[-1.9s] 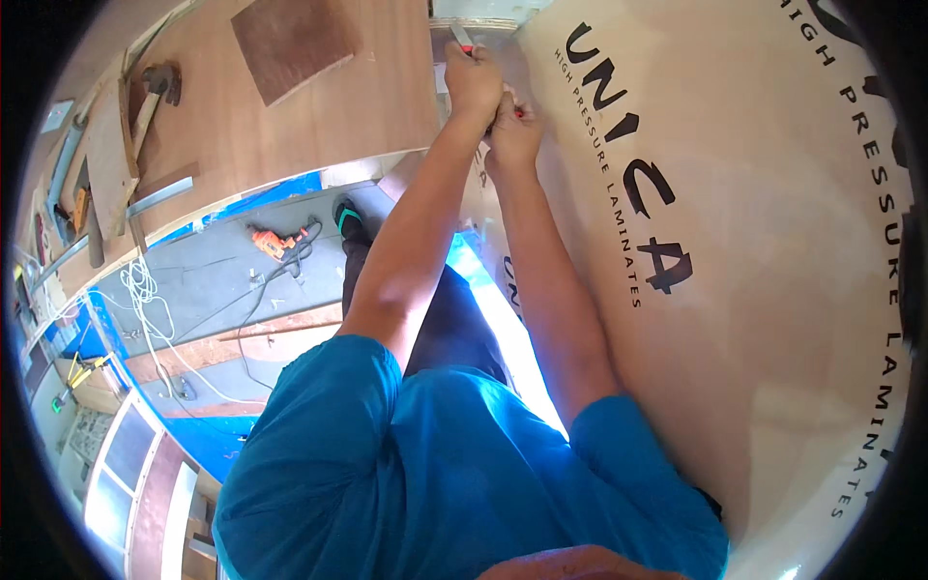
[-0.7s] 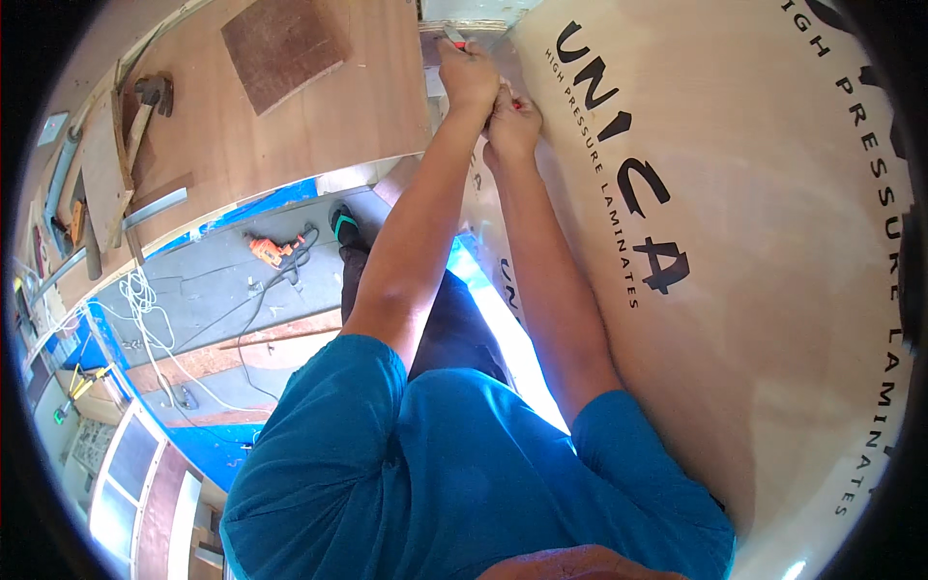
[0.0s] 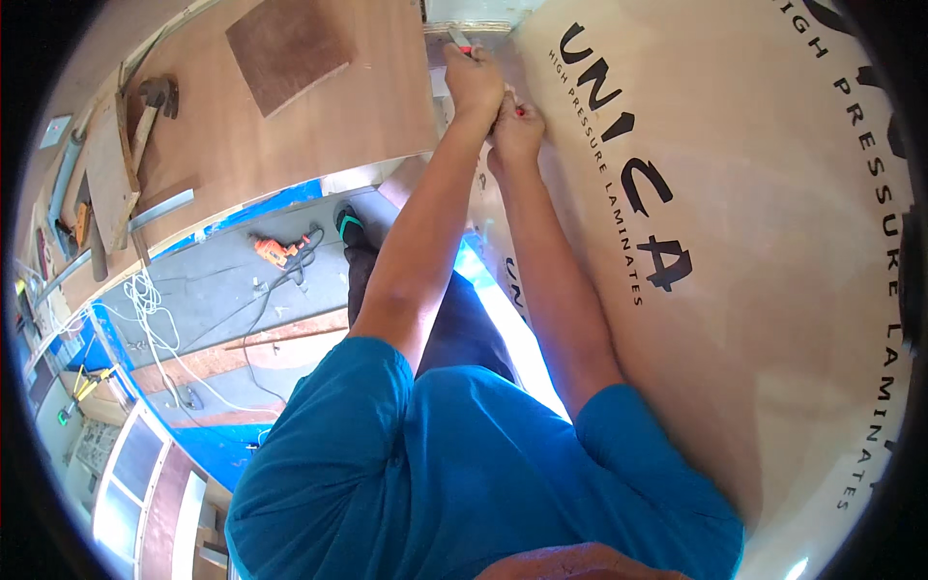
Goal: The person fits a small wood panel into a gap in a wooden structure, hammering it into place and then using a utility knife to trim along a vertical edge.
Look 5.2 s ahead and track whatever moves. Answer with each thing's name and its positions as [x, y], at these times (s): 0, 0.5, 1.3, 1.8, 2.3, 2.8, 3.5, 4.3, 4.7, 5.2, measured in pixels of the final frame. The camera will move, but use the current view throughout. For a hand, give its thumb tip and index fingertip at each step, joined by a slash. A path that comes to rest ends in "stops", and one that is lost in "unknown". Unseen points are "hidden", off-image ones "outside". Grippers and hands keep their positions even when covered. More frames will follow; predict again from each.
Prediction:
red and black utility knife: [470, 54] [471, 54] [470, 52] [486, 66] [501, 99] [491, 81] [503, 67] stops
left hand: [478, 46]/[468, 53] [476, 47]/[469, 55] [479, 47]/[472, 54] [491, 63]/[485, 71] [502, 109]/[480, 72] [502, 105]/[486, 87] [495, 101]/[499, 86] stops
right hand: [505, 84]/[501, 99] [502, 87]/[501, 97] [511, 83]/[506, 94] [511, 105]/[506, 115] [499, 86]/[484, 91] [502, 54]/[485, 60] [510, 58]/[495, 64] stops

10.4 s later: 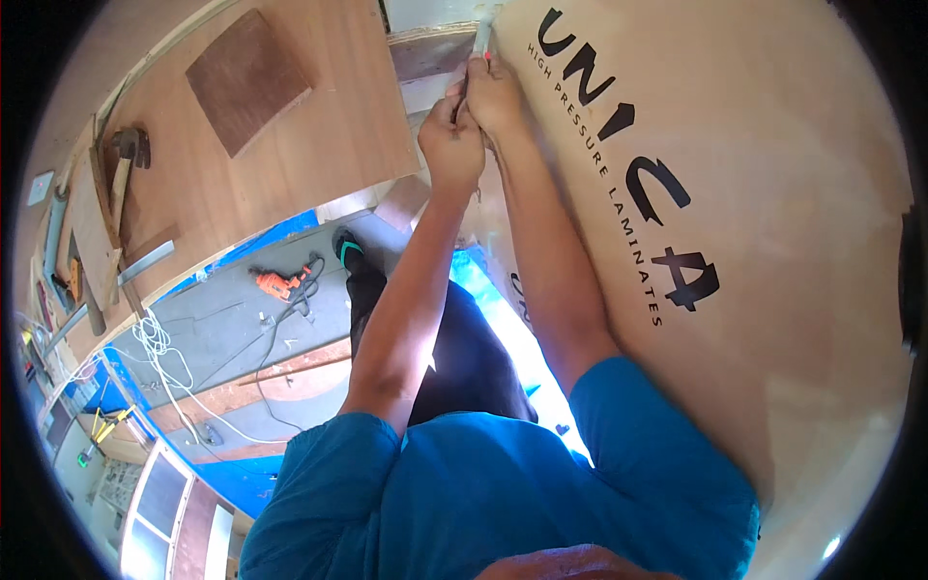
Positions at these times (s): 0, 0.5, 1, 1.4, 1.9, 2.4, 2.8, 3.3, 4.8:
left hand: [466, 97]/[469, 82] [465, 95]/[468, 83] [466, 93]/[466, 81] [465, 95]/[468, 84] [464, 95]/[467, 85] [467, 100]/[469, 87] [463, 98]/[465, 84] [462, 101]/[462, 87] [468, 117]/[473, 103]
right hand: [476, 51]/[462, 72] [472, 52]/[458, 72] [471, 52]/[459, 71] [468, 55]/[458, 76] [467, 52]/[458, 72] [472, 53]/[459, 73] [466, 53]/[458, 72] [455, 57]/[447, 77] [460, 70]/[455, 86]

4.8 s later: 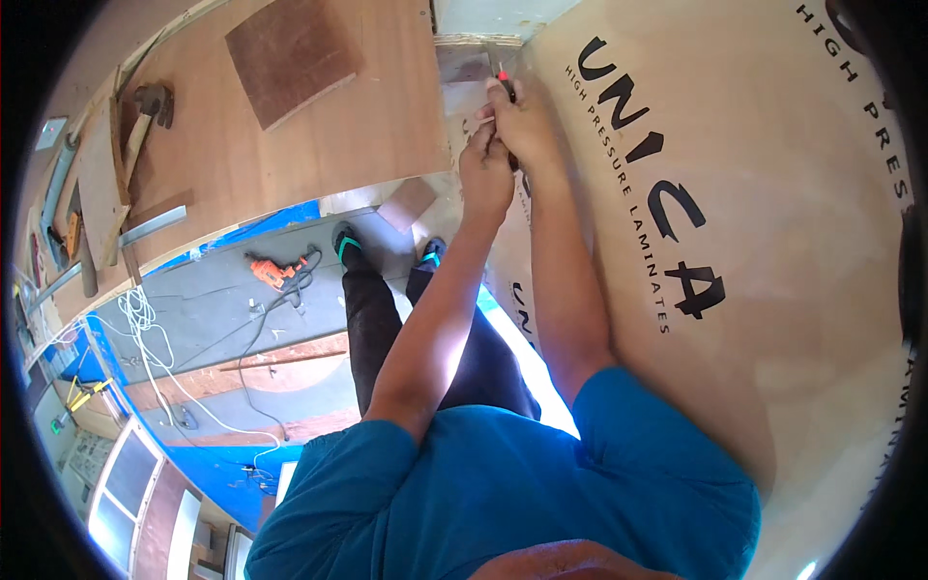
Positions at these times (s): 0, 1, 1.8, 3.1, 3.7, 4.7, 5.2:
red and black utility knife: [505, 84] [473, 74] [489, 71] stops
left hand: [497, 128]/[502, 115] [479, 95]/[504, 90] [532, 88]/[527, 92] [520, 92]/[522, 96] [510, 80]/[521, 88] [512, 86]/[528, 95] [498, 111]/[473, 69]
right hand: [494, 82]/[486, 96] [474, 72]/[476, 84] [480, 77]/[508, 82] [476, 80]/[508, 93] [475, 81]/[506, 87] [481, 78]/[512, 82] [487, 58]/[469, 70]

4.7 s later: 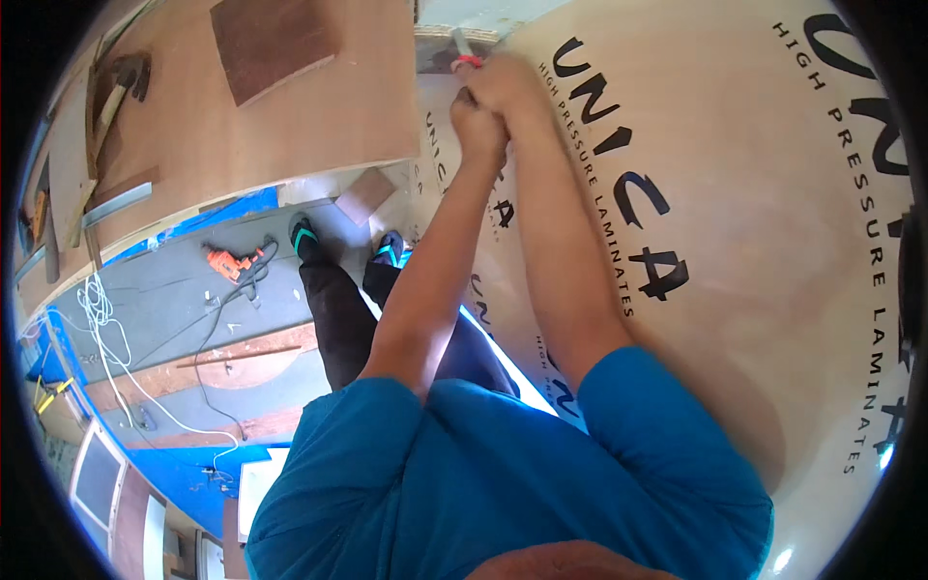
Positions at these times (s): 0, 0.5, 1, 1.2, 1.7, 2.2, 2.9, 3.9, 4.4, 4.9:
red and black utility knife: [468, 61] [468, 65] [465, 64] [459, 64] [454, 65] [457, 63] [459, 62] [457, 60] [455, 58] [450, 56]
left hand: [487, 80]/[501, 90] [471, 102]/[451, 60] [461, 106]/[455, 62] [454, 115]/[455, 68] [440, 119]/[450, 84] [435, 116]/[448, 77] [441, 111]/[445, 73] [434, 107]/[441, 80] stops
right hand: [457, 70]/[485, 77] [465, 51]/[446, 62] [465, 53]/[453, 63] [463, 53]/[450, 62] [456, 51]/[445, 62] [455, 51]/[442, 60] [450, 57]/[430, 67] [440, 49]/[420, 67] [441, 50]/[419, 68] [427, 56]/[414, 72]

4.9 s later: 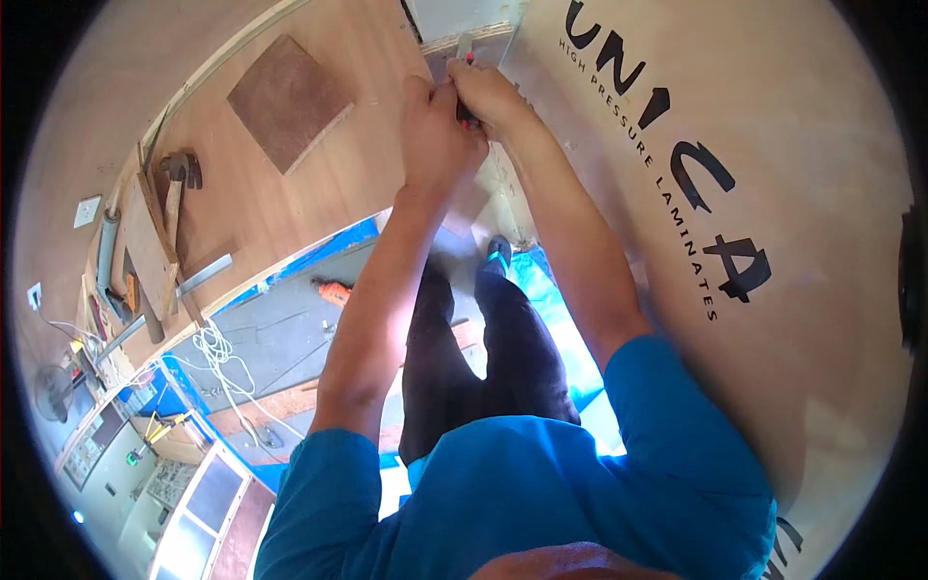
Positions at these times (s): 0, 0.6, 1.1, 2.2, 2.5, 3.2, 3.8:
right hand: [447, 70]/[443, 89] [471, 63]/[460, 84] [471, 67]/[461, 87] [466, 65]/[457, 87] [465, 67]/[466, 82] [463, 66]/[456, 88] [463, 70]/[452, 89]

